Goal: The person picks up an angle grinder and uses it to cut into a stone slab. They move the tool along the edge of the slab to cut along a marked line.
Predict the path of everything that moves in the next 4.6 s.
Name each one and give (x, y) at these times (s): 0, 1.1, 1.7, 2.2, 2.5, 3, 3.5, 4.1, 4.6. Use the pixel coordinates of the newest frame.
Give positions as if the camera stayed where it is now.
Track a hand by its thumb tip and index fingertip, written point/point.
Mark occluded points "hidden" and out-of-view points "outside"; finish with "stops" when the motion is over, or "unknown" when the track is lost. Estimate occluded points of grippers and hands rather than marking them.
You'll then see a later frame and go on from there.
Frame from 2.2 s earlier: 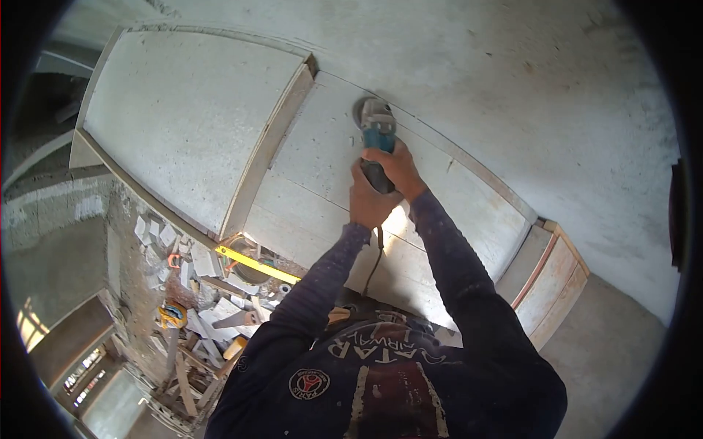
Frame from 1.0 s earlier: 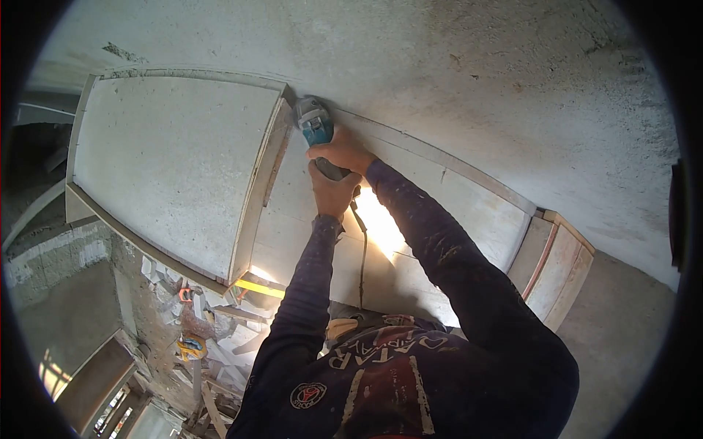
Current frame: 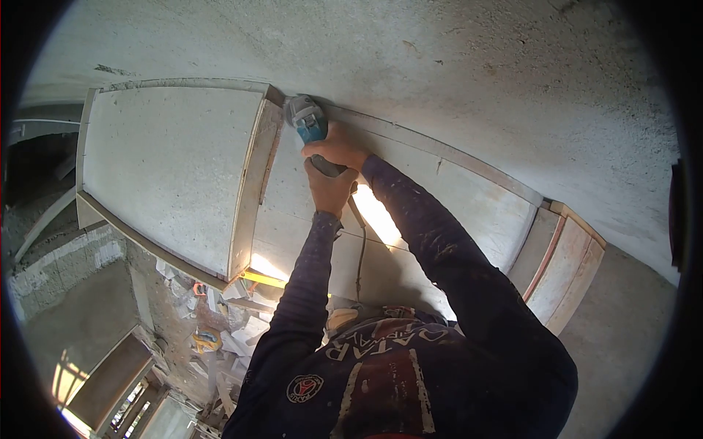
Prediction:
teal and grey corded angle grinder: (312, 131) (336, 135) (351, 140) (346, 137) (361, 141) (363, 143) (374, 147) (378, 147) (382, 147)
left hand: (352, 170)/(324, 156) (381, 175)/(350, 162) (396, 182)/(361, 166) (395, 175)/(363, 160) (407, 176)/(369, 163) (407, 179)/(371, 165) (420, 185)/(382, 170) (425, 186)/(391, 171) (428, 186)/(395, 171)
right hand: (306, 151)/(317, 138) (330, 159)/(344, 139) (346, 165)/(360, 145) (341, 159)/(356, 140) (358, 165)/(369, 149) (360, 166)/(372, 151) (372, 172)/(381, 157) (376, 169)/(386, 157) (378, 171)/(389, 159)

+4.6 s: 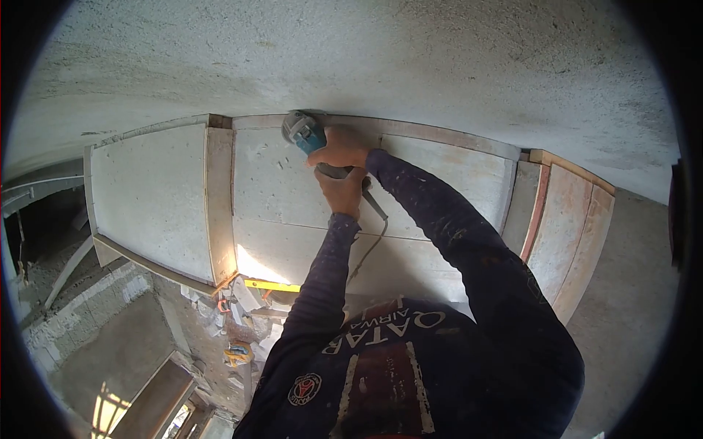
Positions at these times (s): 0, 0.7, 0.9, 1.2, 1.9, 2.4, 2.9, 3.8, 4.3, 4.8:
teal and grey corded angle grinder: (312, 140) (322, 141) (336, 143) (330, 142) (360, 144) (373, 146) (383, 146) (408, 148) (413, 149) (414, 153)
left hand: (363, 165)/(332, 159) (375, 167)/(344, 162) (386, 171)/(354, 164) (383, 168)/(353, 161) (410, 175)/(377, 166) (425, 176)/(392, 167) (433, 175)/(401, 166) (454, 177)/(418, 168) (462, 174)/(429, 167) (464, 173)/(424, 170)
right hand: (312, 163)/(329, 149) (322, 165)/(337, 148) (335, 167)/(349, 147) (333, 166)/(347, 149) (362, 168)/(372, 149) (373, 169)/(382, 150) (384, 171)/(391, 150) (413, 174)/(414, 156) (416, 173)/(418, 154) (407, 149)/(419, 155)

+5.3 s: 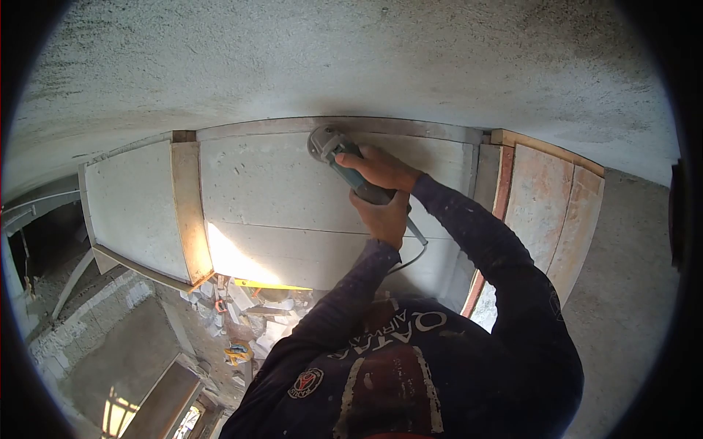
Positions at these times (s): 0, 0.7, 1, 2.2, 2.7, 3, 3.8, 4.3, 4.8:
teal and grey corded angle grinder: (348, 164) (377, 196) (380, 203) (390, 162) (380, 155) (376, 152) (350, 152) (344, 154) (329, 160)
left hand: (402, 187)/(367, 182) (399, 248)/(364, 209) (375, 255)/(361, 206) (365, 211)/(366, 159) (359, 209)/(359, 158) (355, 205)/(355, 154) (335, 207)/(335, 157) (329, 206)/(331, 162) (324, 213)/(323, 173)
right hand: (338, 159)/(352, 164) (385, 190)/(376, 194) (385, 198)/(381, 198) (370, 162)/(380, 163) (360, 156)/(373, 157) (355, 153)/(369, 155) (328, 156)/(351, 154) (321, 157)/(349, 157) (310, 170)/(339, 166)

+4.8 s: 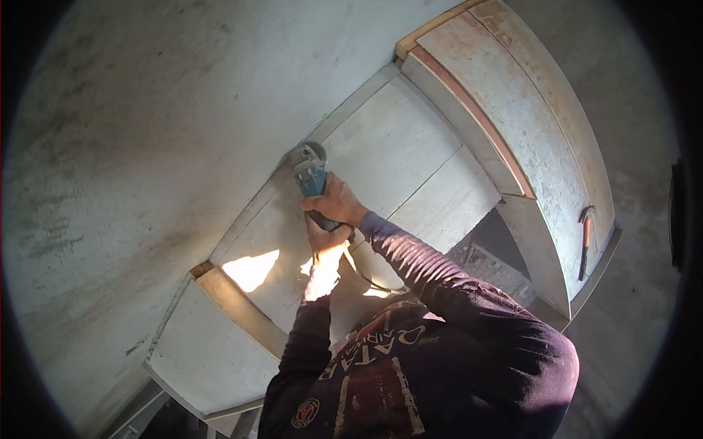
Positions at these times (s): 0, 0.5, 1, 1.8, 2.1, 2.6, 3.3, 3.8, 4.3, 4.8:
teal and grey corded angle grinder: (314, 184) (389, 115) (387, 101) (382, 98) (388, 111) (384, 103) (376, 107) (368, 115) (356, 125) (347, 133)
left hand: (347, 223)/(319, 198) (396, 168)/(369, 127) (389, 153)/(367, 111) (392, 149)/(364, 110) (397, 162)/(371, 122) (395, 152)/(366, 114) (391, 157)/(357, 122) (385, 163)/(349, 129) (364, 179)/(333, 143) (356, 186)/(324, 147)
right hand: (307, 203)/(326, 184) (374, 124)/(384, 118) (374, 105)/(387, 105) (368, 105)/(380, 100) (375, 119)/(386, 114) (371, 110)/(382, 105) (361, 117)/(372, 111) (354, 126)/(364, 120) (338, 138)/(349, 130) (329, 146)/(342, 137)

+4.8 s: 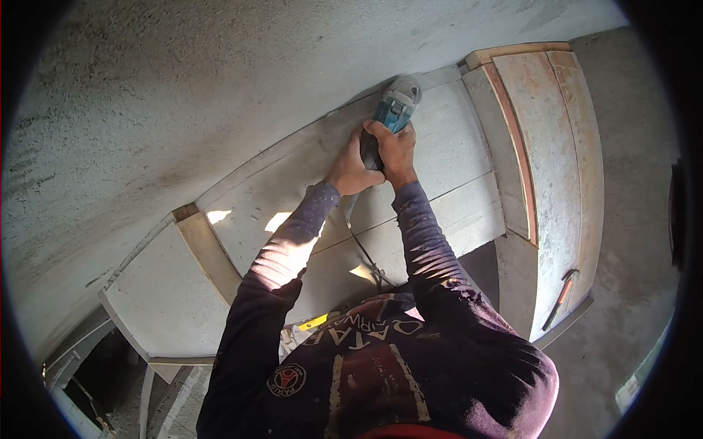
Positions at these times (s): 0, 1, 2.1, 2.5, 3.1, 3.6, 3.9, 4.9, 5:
teal and grey corded angle grinder: (391, 117) (375, 126) (364, 134) (352, 140) (349, 148) (360, 140) (360, 145) (337, 149) (336, 149)
left hand: (381, 175)/(359, 122) (370, 186)/(347, 133) (367, 195)/(340, 145) (359, 197)/(329, 149) (372, 199)/(333, 165) (406, 175)/(357, 158) (410, 171)/(357, 164) (383, 186)/(334, 172) (382, 187)/(333, 172)
right hand: (369, 124)/(383, 119) (353, 133)/(366, 129) (345, 145)/(356, 138) (334, 152)/(344, 145) (334, 162)/(343, 152) (354, 160)/(358, 146) (358, 164)/(359, 149) (333, 167)/(334, 156) (332, 167)/(334, 155)

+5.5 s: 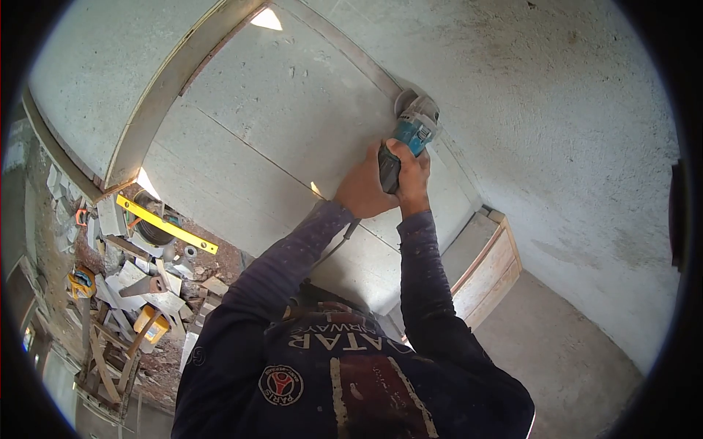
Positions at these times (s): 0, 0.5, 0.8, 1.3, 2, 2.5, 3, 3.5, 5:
teal and grey corded angle grinder: (408, 138) (395, 124) (395, 122) (381, 116) (369, 101) (353, 91) (332, 79) (320, 70) (316, 66)
left hand: (397, 197)/(375, 140) (388, 187)/(361, 129) (392, 186)/(362, 131) (379, 178)/(350, 122) (363, 165)/(336, 110) (348, 154)/(321, 101) (331, 140)/(303, 89) (319, 129)/(293, 82) (316, 125)/(288, 76)
right hand: (394, 141)/(396, 137) (377, 129)/(383, 125) (379, 129)/(383, 126) (366, 122)/(372, 118) (351, 107)/(358, 103) (336, 95)/(340, 93) (315, 87)/(320, 86) (300, 79)/(309, 79) (301, 73)/(307, 74)

